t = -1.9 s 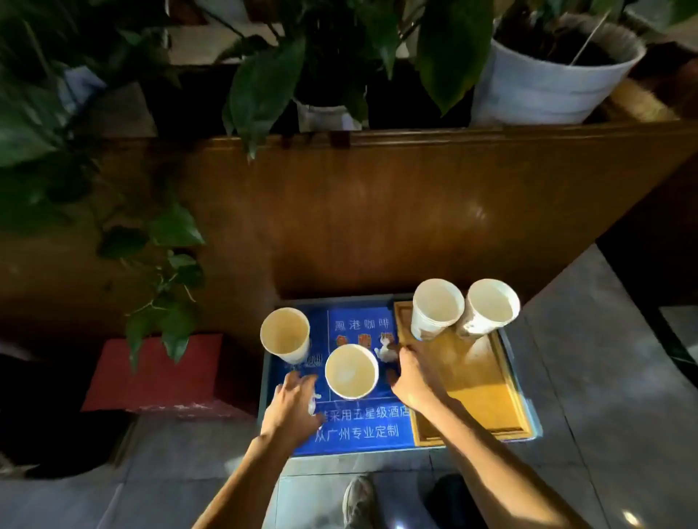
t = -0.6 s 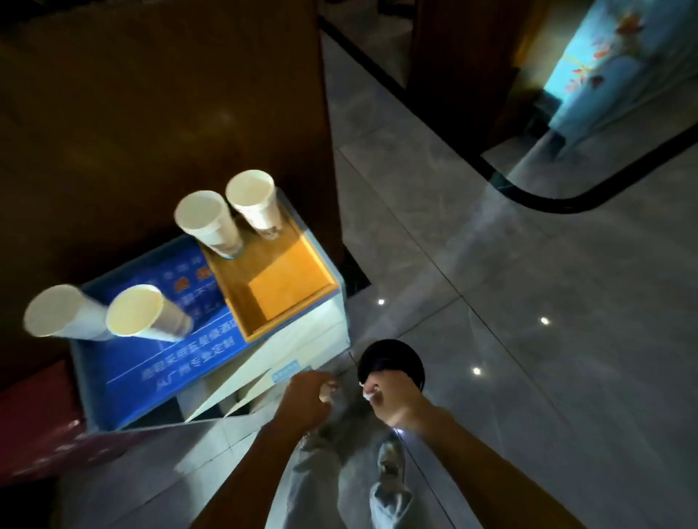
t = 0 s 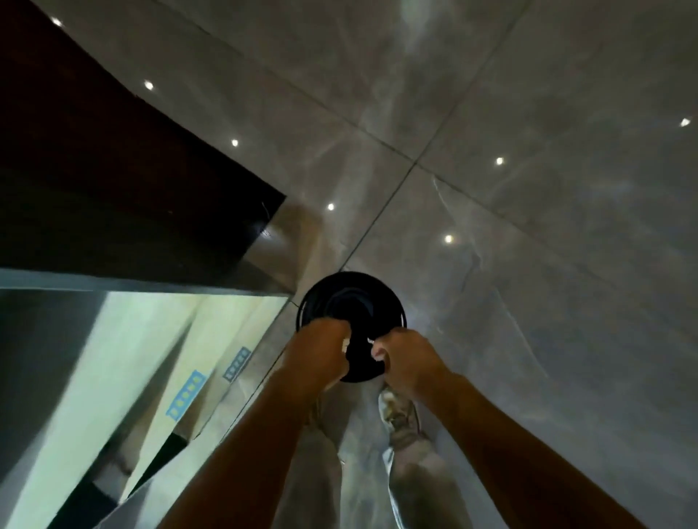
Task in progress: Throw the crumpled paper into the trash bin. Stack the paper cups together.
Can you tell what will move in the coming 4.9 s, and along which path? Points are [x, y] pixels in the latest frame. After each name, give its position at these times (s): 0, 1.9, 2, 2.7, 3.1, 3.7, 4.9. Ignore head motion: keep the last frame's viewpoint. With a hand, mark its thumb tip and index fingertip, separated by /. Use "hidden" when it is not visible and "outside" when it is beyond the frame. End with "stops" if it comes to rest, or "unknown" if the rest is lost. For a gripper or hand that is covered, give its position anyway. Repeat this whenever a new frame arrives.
crumpled white paper: [346, 345] [327, 341] [327, 341] [327, 341] hidden hidden hidden
crumpled white paper: [373, 345] [294, 465] [294, 465] hidden hidden hidden hidden
right hand: [390, 367]/[379, 360] outside outside outside unknown

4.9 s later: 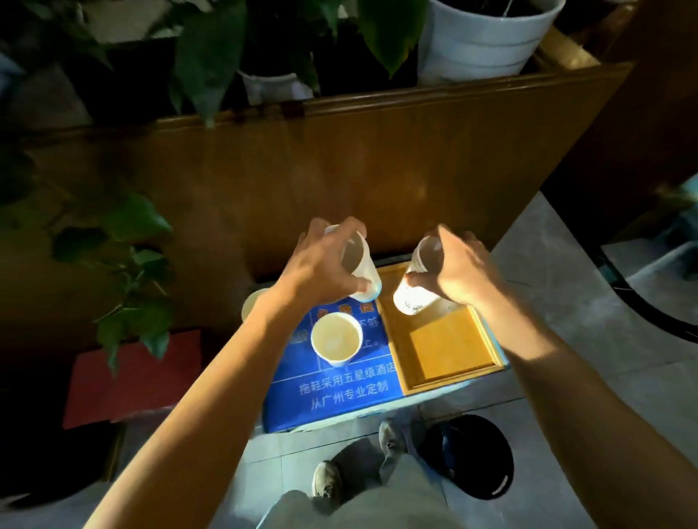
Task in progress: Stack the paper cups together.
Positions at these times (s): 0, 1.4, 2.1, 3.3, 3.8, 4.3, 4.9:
white paper cup: [358, 265] [263, 328] [274, 342] [284, 376] [292, 366] [294, 358] [293, 353]
white paper cup: [421, 275] [337, 333] [334, 361] hidden [332, 357] stops
white paper cup: [255, 305] [255, 305] [289, 357] [299, 377] hidden hidden hidden
white paper cup: [337, 339] [337, 339] [339, 382] hidden hidden hidden hidden
left hand: [371, 286]/[365, 236] [271, 354]/[273, 304] [278, 380]/[282, 324] [277, 414]/[293, 354] [299, 408]/[296, 333] [299, 391]/[300, 331] [297, 387]/[300, 332]
right hand: [399, 278]/[430, 234] [322, 341]/[334, 304] [317, 395]/[331, 332] unknown

